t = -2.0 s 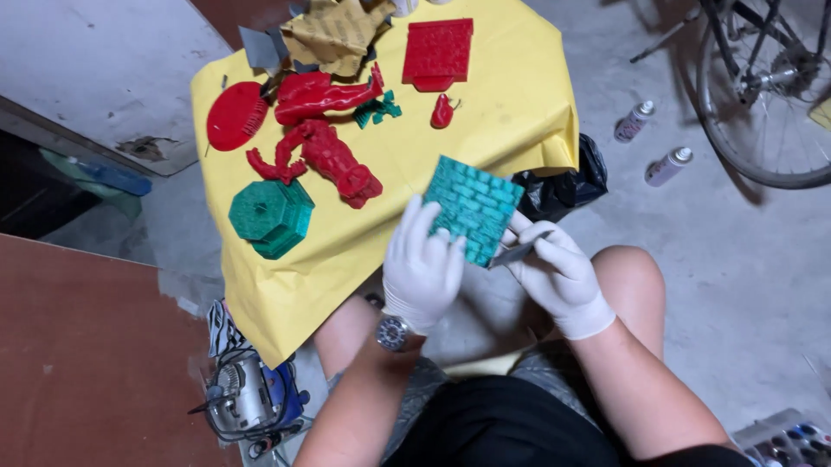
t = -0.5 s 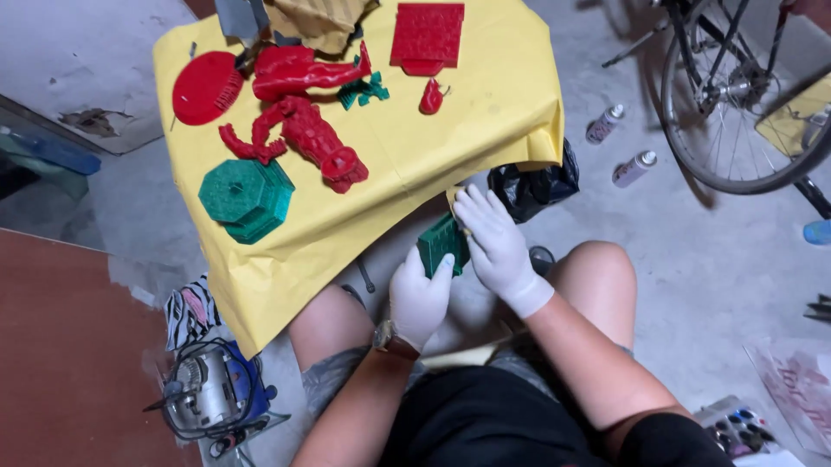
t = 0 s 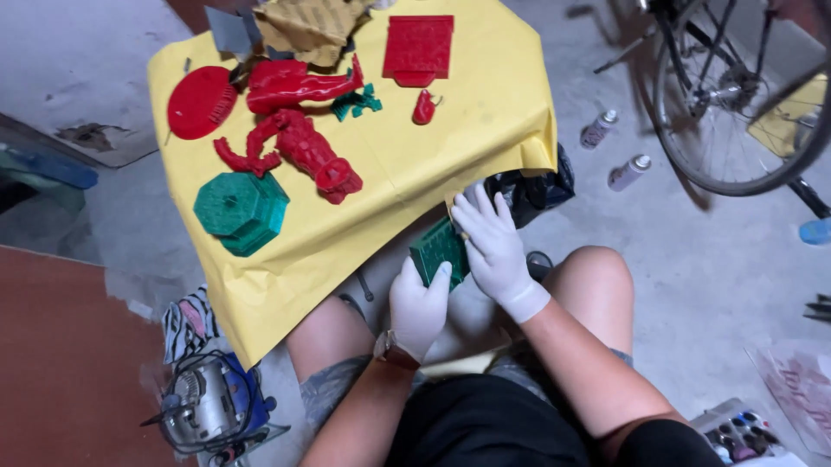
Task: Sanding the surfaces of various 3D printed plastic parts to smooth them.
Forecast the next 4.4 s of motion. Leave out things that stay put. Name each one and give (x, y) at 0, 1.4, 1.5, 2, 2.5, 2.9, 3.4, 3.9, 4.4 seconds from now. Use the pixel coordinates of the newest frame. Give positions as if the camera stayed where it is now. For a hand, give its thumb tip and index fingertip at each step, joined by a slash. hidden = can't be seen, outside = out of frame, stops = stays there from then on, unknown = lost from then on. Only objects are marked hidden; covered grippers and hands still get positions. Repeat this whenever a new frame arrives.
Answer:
green brick-textured square block: (439, 252) (438, 262) (425, 273) (430, 264) (431, 259) (425, 251) (426, 258) (408, 236) (435, 241)
small piece of sandpaper: (454, 211) (446, 239) (424, 259) (429, 255) (448, 224) (466, 240) (448, 224) (491, 214) (432, 271)
left hand: (443, 263)/(436, 257) (433, 278)/(427, 262) (428, 279)/(420, 276) (413, 279)/(423, 254) (420, 278)/(415, 255) (418, 268)/(405, 247) (425, 262)/(411, 251) (393, 245)/(386, 225) (422, 250)/(431, 247)
right hand: (467, 238)/(453, 210) (475, 255)/(445, 238) (465, 271)/(429, 262) (458, 262)/(430, 254) (468, 236)/(449, 220) (479, 243)/(462, 226) (468, 253)/(449, 232) (514, 224)/(507, 204) (456, 314)/(432, 287)

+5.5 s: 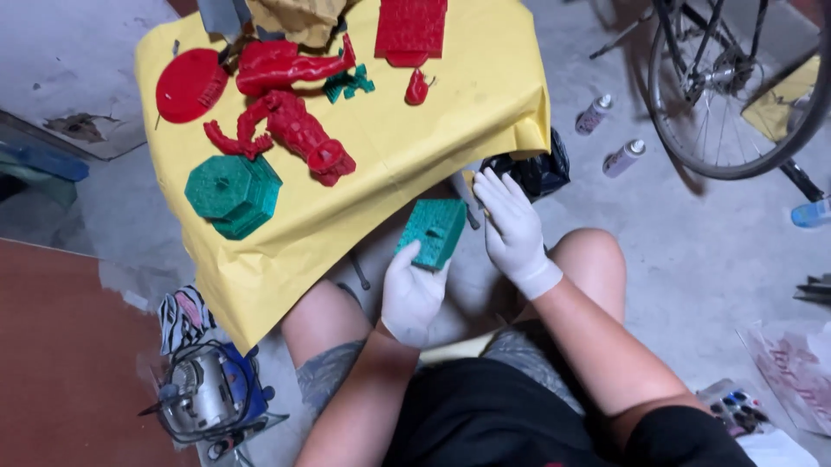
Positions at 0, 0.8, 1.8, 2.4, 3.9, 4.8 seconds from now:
green brick-textured square block: (432, 232) (435, 221) (388, 160) (394, 128) stops
red brick-textured square block: (410, 29) (410, 29) (410, 29) (410, 29) (465, 240) (430, 263)
small piece of sandpaper: (473, 185) (471, 237) (485, 251) (494, 238) (517, 235) hidden
left hand: (418, 233)/(422, 226) (430, 239)/(410, 220) (385, 175)/(331, 131) (376, 116)/(362, 105) (461, 265)/(414, 221) (431, 275)/(431, 258)
right hand: (488, 209)/(475, 186) (488, 232)/(482, 215) (495, 249)/(490, 240) (504, 238)/(505, 235) (503, 235)/(502, 211) (463, 254)/(440, 233)

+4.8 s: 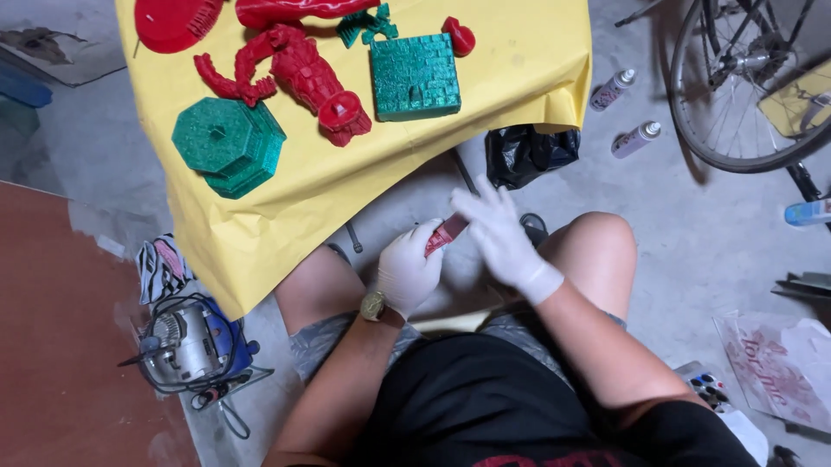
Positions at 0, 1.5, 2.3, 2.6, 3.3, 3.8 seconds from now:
small piece of sandpaper: hidden (505, 185) (475, 201) (476, 195) (449, 201) (440, 200)
left hand: (438, 243)/(440, 225) (432, 239)/(431, 214) (453, 235)/(446, 229) (450, 222)/(439, 219) (448, 233)/(436, 221) (444, 233)/(435, 221)
right hand: (476, 225)/(454, 200) (511, 178)/(498, 170) (494, 198)/(479, 190) (492, 194)/(481, 184) (453, 233)/(451, 198) (447, 233)/(442, 198)

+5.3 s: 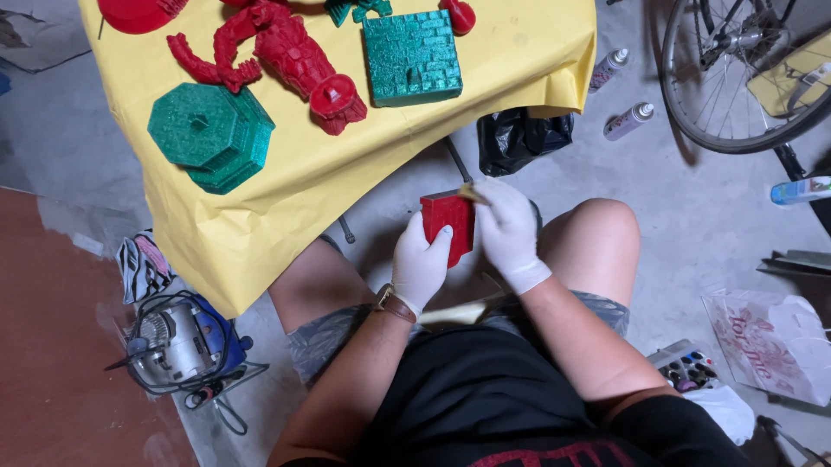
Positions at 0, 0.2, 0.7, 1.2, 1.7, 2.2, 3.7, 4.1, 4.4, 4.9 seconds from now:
red brick-textured square block: (448, 226) (441, 231) (447, 224) (456, 241) (444, 252) (441, 254) (466, 190) (463, 220) (472, 189) (456, 218)
small piece of sandpaper: (470, 193) (449, 200) (451, 204) (460, 228) (456, 253) (458, 253) (430, 217) (469, 171) (429, 212) (481, 169)
left hand: (450, 226)/(437, 212) (448, 226)/(434, 212) (451, 238)/(437, 217) (447, 248)/(450, 226) (441, 252)/(448, 232) (438, 256)/(446, 236) (454, 221)/(441, 182) (469, 236)/(454, 198) (461, 224)/(449, 181) (457, 210)/(441, 197)
right hand: (475, 200)/(472, 185) (458, 217)/(451, 199) (464, 216)/(454, 202) (478, 230)/(459, 224) (486, 249)/(454, 247) (478, 267)/(456, 241) (441, 233)/(427, 215) (464, 201)/(446, 173) (449, 232)/(427, 212) (491, 185)/(481, 163)

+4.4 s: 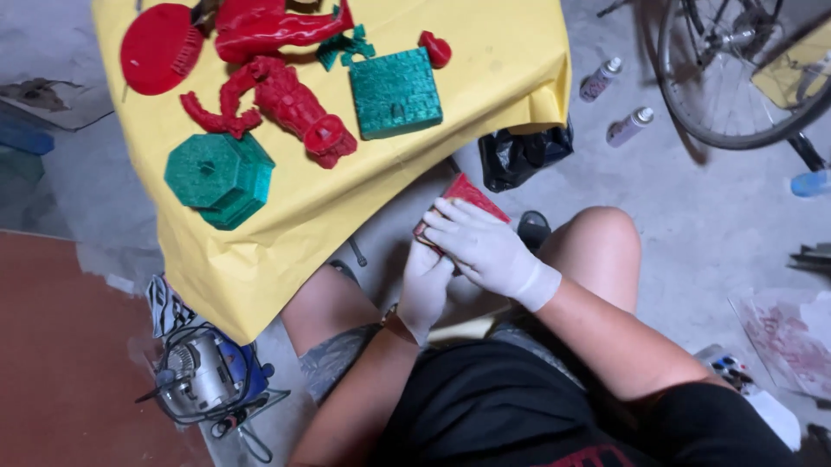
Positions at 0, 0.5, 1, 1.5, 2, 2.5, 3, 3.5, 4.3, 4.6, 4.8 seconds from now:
red brick-textured square block: (465, 208) (453, 236) (450, 235) (430, 218) (428, 223) (442, 228) (440, 228) (428, 219) (442, 217) (434, 224) (435, 223)
small piece of sandpaper: (425, 232) (472, 188) (500, 177) (477, 208) (457, 234) (501, 191) (490, 200) (504, 222) (456, 243) (469, 229) (457, 251)
left hand: (457, 241)/(443, 202) (452, 229)/(437, 217) (441, 231)/(429, 217) (424, 239)/(443, 228) (430, 245)/(445, 233) (421, 250)/(444, 234) (431, 219)/(416, 204) (414, 213)/(401, 196) (433, 222)/(426, 210) stops
right hand: (446, 251)/(423, 232) (482, 202)/(470, 182) (514, 181)/(505, 161) (509, 221)/(481, 202) (478, 245)/(454, 224) (513, 200)/(498, 187) (500, 197)/(487, 180) (514, 228)/(503, 214) (470, 261)/(453, 238) (483, 242)/(464, 218) (490, 280)/(452, 248)

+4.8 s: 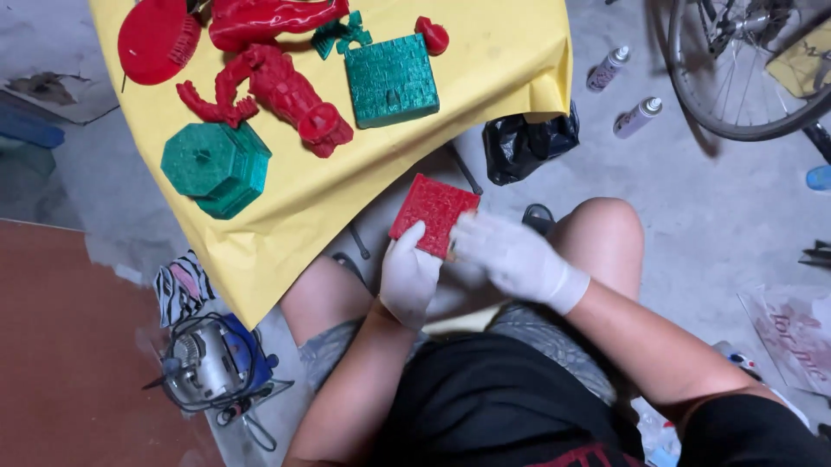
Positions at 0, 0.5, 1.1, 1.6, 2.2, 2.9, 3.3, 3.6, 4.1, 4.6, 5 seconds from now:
green brick-textured square block: (391, 80) (391, 80) (391, 80) (391, 80) (391, 80) (380, 52) (411, 30) (433, 15) outside stops
red brick-textured square block: (434, 215) (441, 209) (438, 190) (423, 167) (399, 70) (394, 46) outside outside outside stops
small piece of sandpaper: (454, 244) (489, 204) (465, 263) (484, 238) (491, 221) (431, 119) (529, 11) outside (579, 81) (513, 187) (509, 181)
left hand: (425, 212)/(421, 204) (430, 207)/(419, 192) (438, 204)/(418, 186) (406, 162)/(359, 116) (409, 60)/(360, 32) (412, 59)/(355, 21) outside outside (397, 28)/(401, 25) (367, 51)/(365, 50) (386, 37)/(394, 39)
right hand: (488, 273)/(450, 241) (493, 209)/(485, 189) (471, 249)/(471, 239) (499, 228)/(488, 217) (504, 208)/(499, 200) (447, 98)/(434, 90) outside outside (591, 71)/(592, 58) (508, 186)/(506, 169) (504, 183)/(500, 172)

